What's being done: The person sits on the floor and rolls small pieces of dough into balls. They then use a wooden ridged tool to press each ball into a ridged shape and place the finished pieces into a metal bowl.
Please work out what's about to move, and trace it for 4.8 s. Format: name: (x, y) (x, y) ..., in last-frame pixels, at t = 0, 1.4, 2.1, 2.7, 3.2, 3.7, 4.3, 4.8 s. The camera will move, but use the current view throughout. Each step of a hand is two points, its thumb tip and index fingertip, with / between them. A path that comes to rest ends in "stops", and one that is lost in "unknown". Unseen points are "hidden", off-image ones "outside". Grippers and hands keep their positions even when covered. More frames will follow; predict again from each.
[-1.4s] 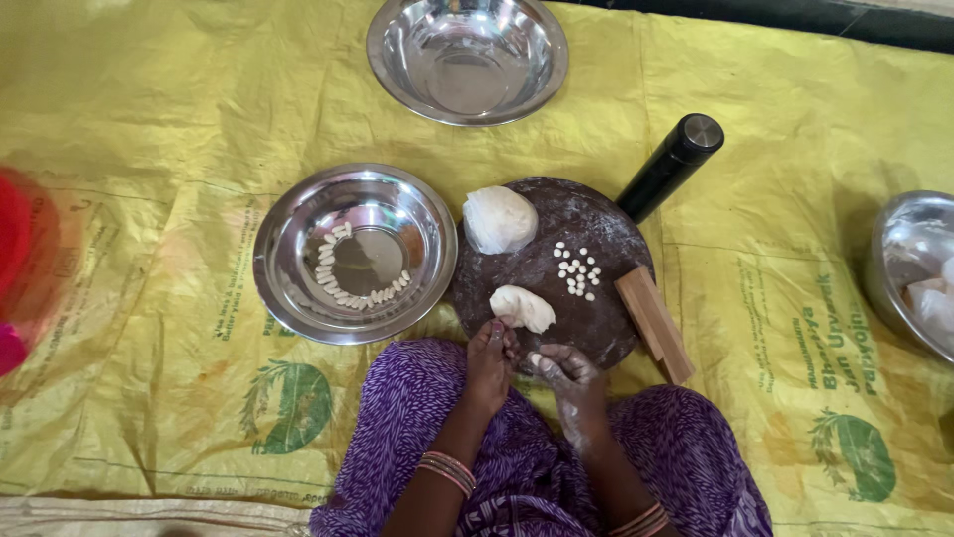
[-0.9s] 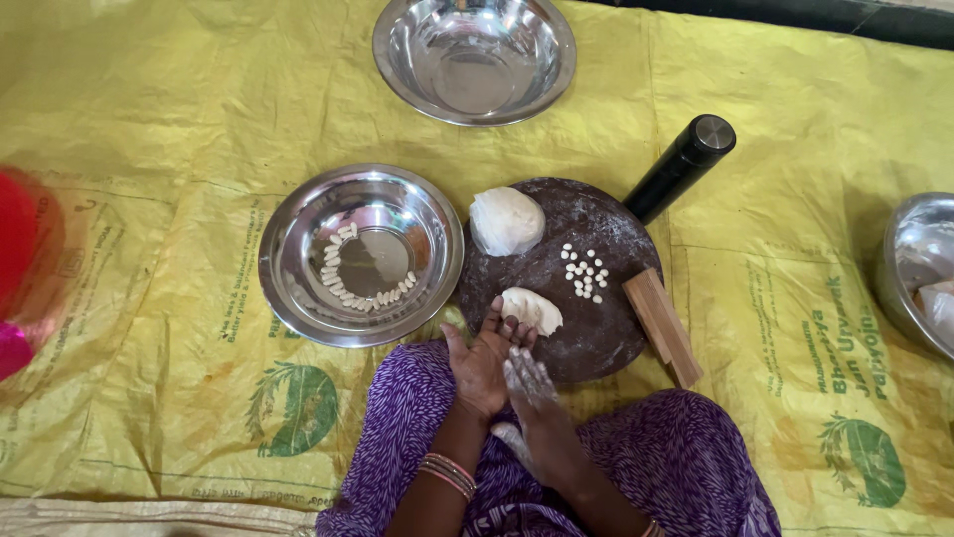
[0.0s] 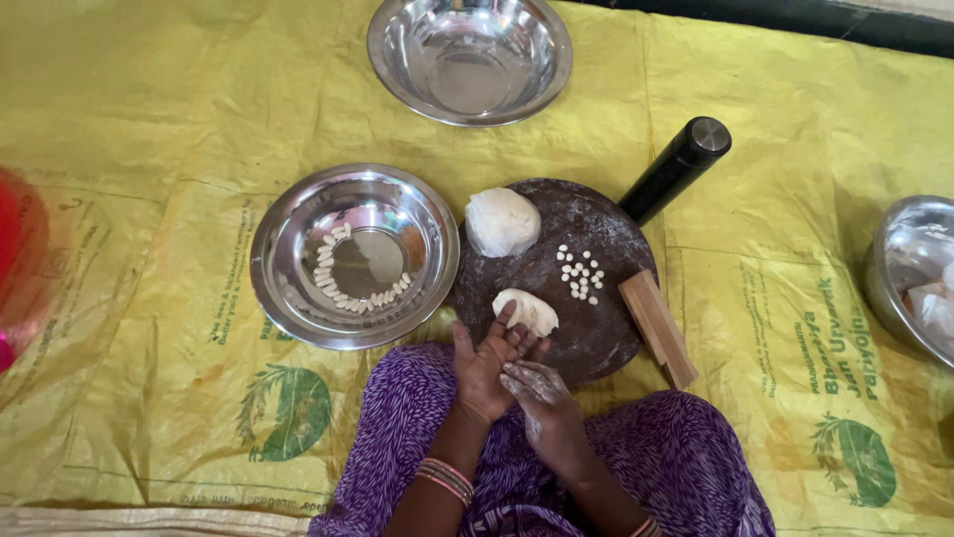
small lump of dough: (526, 312) (526, 312) (526, 312) (535, 314) (526, 330) (533, 332) (535, 328) (543, 327)
left hand: (449, 322)/(519, 308) (540, 350)/(533, 342) (534, 377)/(546, 358) (526, 308)/(523, 272) (532, 374)/(532, 338) (520, 337)/(515, 319) (511, 344)/(515, 325) (520, 341)/(520, 316)
right hand: (521, 395)/(511, 376) (535, 372)/(546, 358) (591, 341)/(584, 350) (577, 346)/(576, 338) (569, 343)/(571, 332) (560, 350)/(569, 338) (543, 368)/(544, 341) (577, 335)/(576, 323)

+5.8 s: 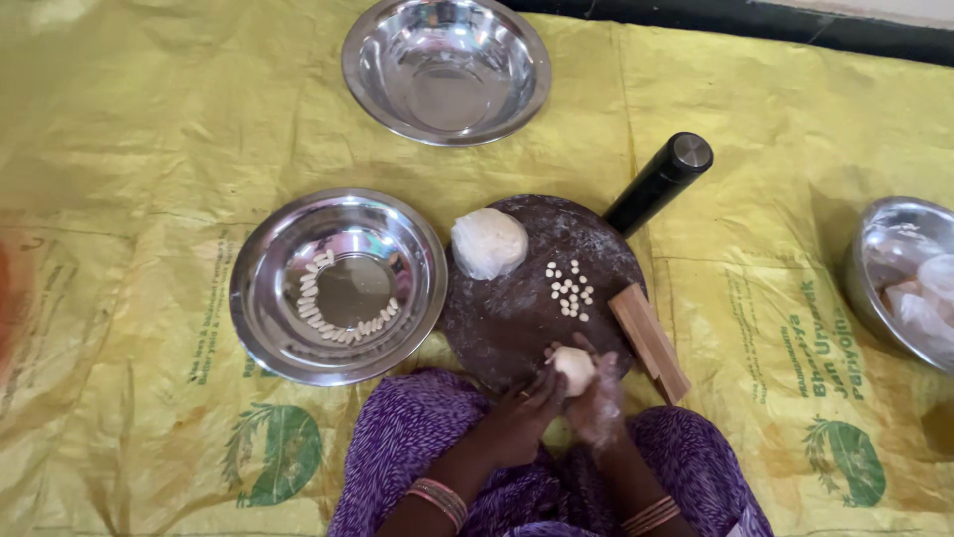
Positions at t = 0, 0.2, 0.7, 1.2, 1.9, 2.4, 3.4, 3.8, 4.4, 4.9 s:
small lump of dough: (572, 368) (584, 379) (621, 395) (512, 382) hidden hidden hidden hidden (538, 362) (519, 359)
left hand: (532, 427)/(562, 371) (539, 445)/(587, 405) (551, 405)/(566, 384) (483, 345)/(521, 353) (501, 378)/(546, 389) (467, 362)/(494, 358) (456, 367)/(483, 358) (468, 361)/(489, 352) (490, 361)/(516, 364) (486, 363)/(485, 364)
right hand: (620, 355)/(574, 341) (627, 354)/(585, 353) (677, 362)/(624, 373) (596, 394)/(553, 357) (480, 425)/(488, 417) (534, 388)/(552, 356) (479, 352)/(493, 343) (509, 396)/(507, 367) (554, 359)/(552, 356) (487, 331)/(504, 329)

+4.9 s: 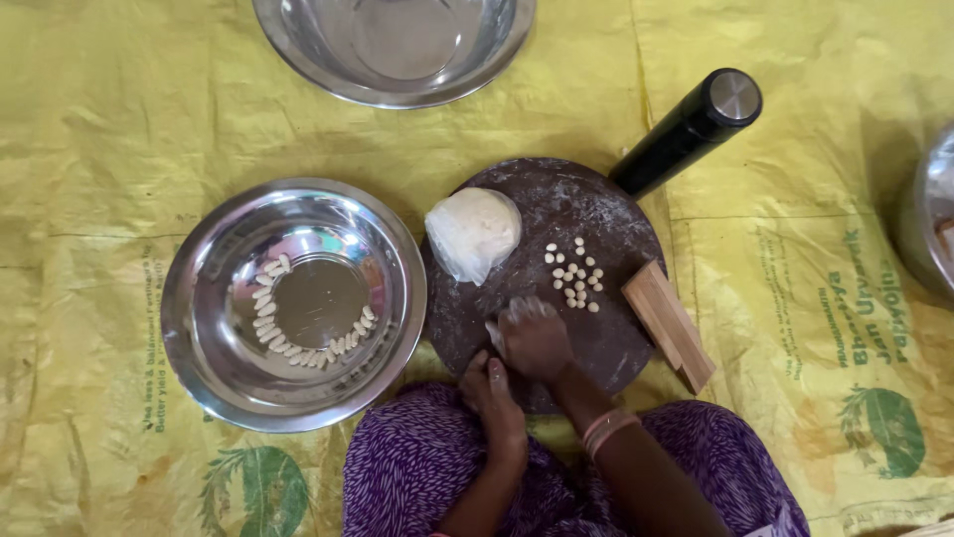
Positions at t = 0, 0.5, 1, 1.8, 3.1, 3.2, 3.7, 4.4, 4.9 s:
small lump of dough: (526, 360) (505, 359) (531, 315) (491, 291) stops
ridged wooden paddle: (666, 325) (666, 325) (666, 325) (649, 310) (731, 325) (644, 355) (540, 389) (554, 431) (567, 416)
tiny dough ball: (593, 306) (593, 306) (593, 306) (593, 306) (593, 306) (593, 306) (593, 306) (607, 351) (625, 351)
left hand: (490, 361)/(489, 358) (466, 352)/(475, 341) (463, 358)/(470, 342) (552, 332)/(520, 275) (596, 388)/(590, 360) (579, 420)/(592, 391) (545, 434)/(551, 418) (546, 440)/(569, 440) (574, 438)/(576, 428)
right hand: (489, 328)/(508, 321) (489, 355)/(517, 348) (514, 379)/(530, 335) (636, 357)/(673, 323) (667, 370)/(697, 341) (604, 411)/(626, 380) (609, 320)/(610, 307) (621, 355)/(606, 340) (640, 349)/(621, 347)

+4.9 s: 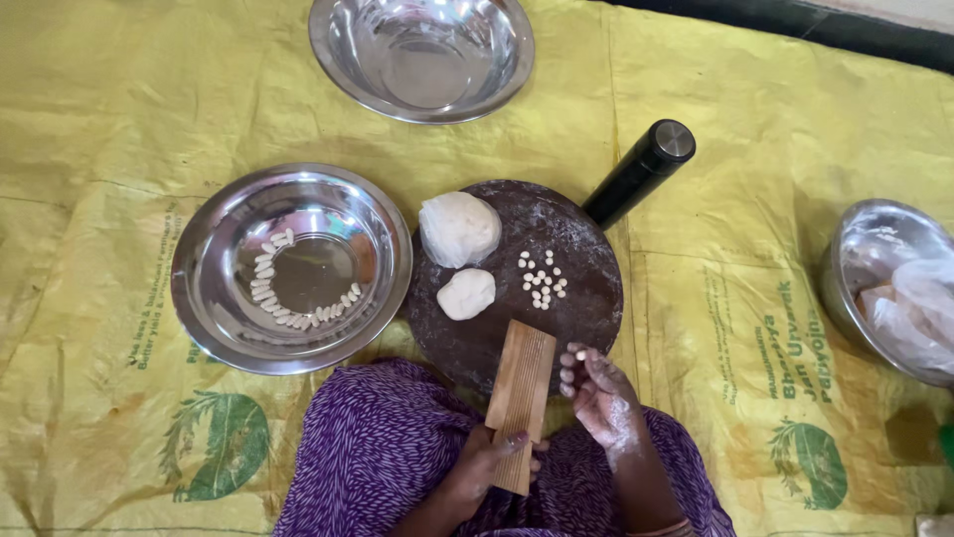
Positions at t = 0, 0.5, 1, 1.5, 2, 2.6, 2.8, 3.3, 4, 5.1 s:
tiny dough ball: (580, 355) (572, 349) (549, 367) (538, 368) hidden hidden hidden hidden hidden (521, 378)
left hand: (525, 431)/(529, 427) (519, 426)/(529, 429) (520, 420)/(522, 421) (520, 418)/(523, 422) (481, 391)/(524, 414) (474, 390)/(526, 416) (473, 391)/(525, 417) (469, 391)/(523, 416) stops
right hand: (593, 355)/(576, 352) (584, 356)/(576, 344) (557, 370)/(554, 360) (545, 371)/(543, 359) (522, 380)/(526, 371) (521, 380)/(527, 370) (519, 384)/(524, 374) (512, 393)/(520, 381) (511, 391)/(545, 340) (521, 373)/(544, 351)

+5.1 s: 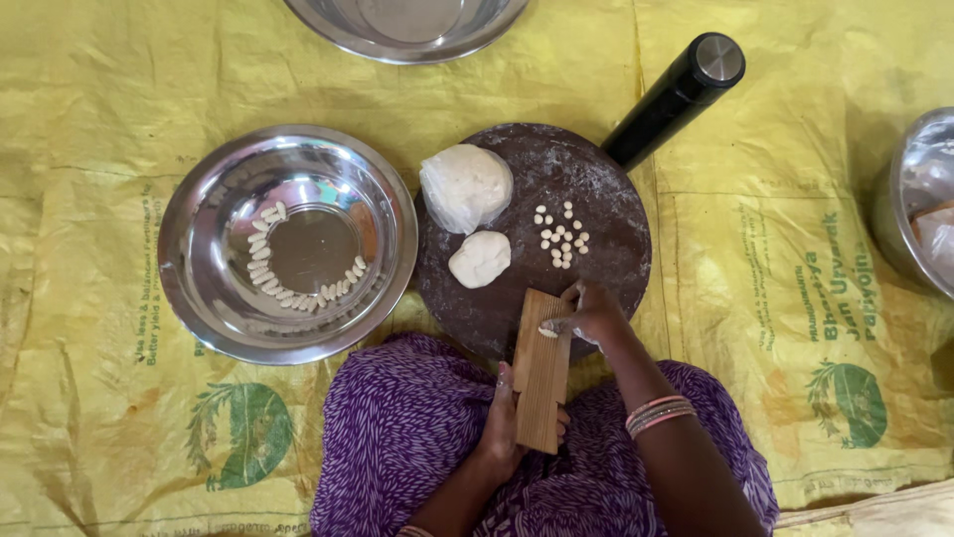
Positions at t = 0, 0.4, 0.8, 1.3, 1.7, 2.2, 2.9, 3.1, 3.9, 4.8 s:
tiny dough ball: (547, 333) (547, 329) (548, 323) (545, 314) hidden hidden hidden hidden (588, 264) (588, 264)
tiny dough ball: (556, 263) (556, 263) (556, 263) (556, 263) (556, 263) (556, 263) hidden hidden (546, 339) (546, 339)
right hand: (548, 328)/(570, 303) (549, 320)/(565, 307) (550, 310)/(560, 308) (538, 326)/(546, 299) (590, 264)/(596, 258) (555, 271)/(563, 260) (551, 269)/(563, 264) (560, 266)/(569, 267) (548, 342)/(548, 334) (542, 348)/(565, 301)

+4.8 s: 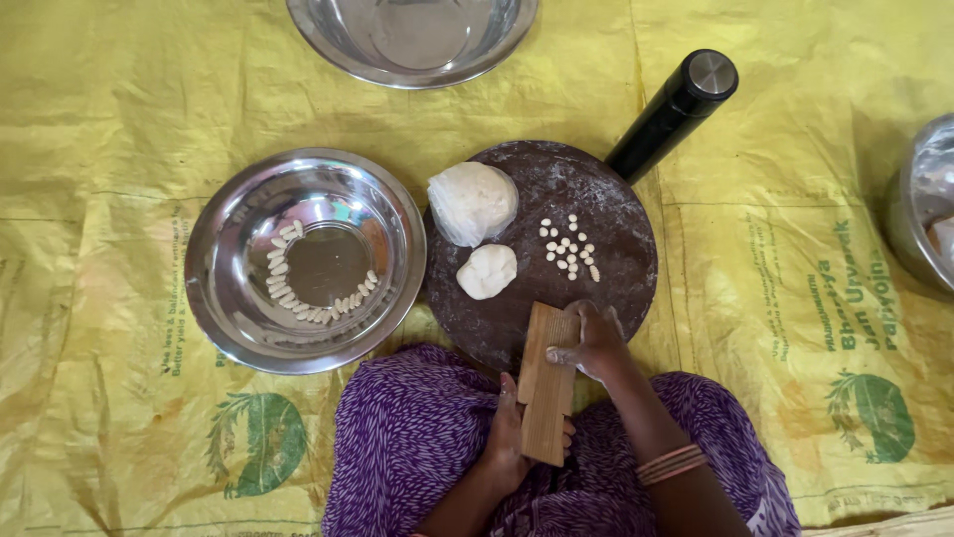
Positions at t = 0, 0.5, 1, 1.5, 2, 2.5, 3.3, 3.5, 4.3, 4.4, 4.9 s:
tiny dough ball: (554, 349) (554, 349) (558, 333) (549, 324) (577, 298) (604, 273) stops
tiny dough ball: (572, 276) (572, 276) (572, 276) (572, 276) (572, 276) (572, 276) (563, 329) (561, 341) (557, 338) stops
right hand: (550, 358)/(573, 310) (552, 349)/(568, 314) (559, 326)/(568, 315) (543, 337)/(555, 308) (607, 277)/(611, 274) (609, 274)/(611, 268) (573, 335)/(572, 331) (562, 347)/(563, 340) (550, 351)/(565, 328) (552, 349)/(569, 318) (551, 337)/(566, 308)

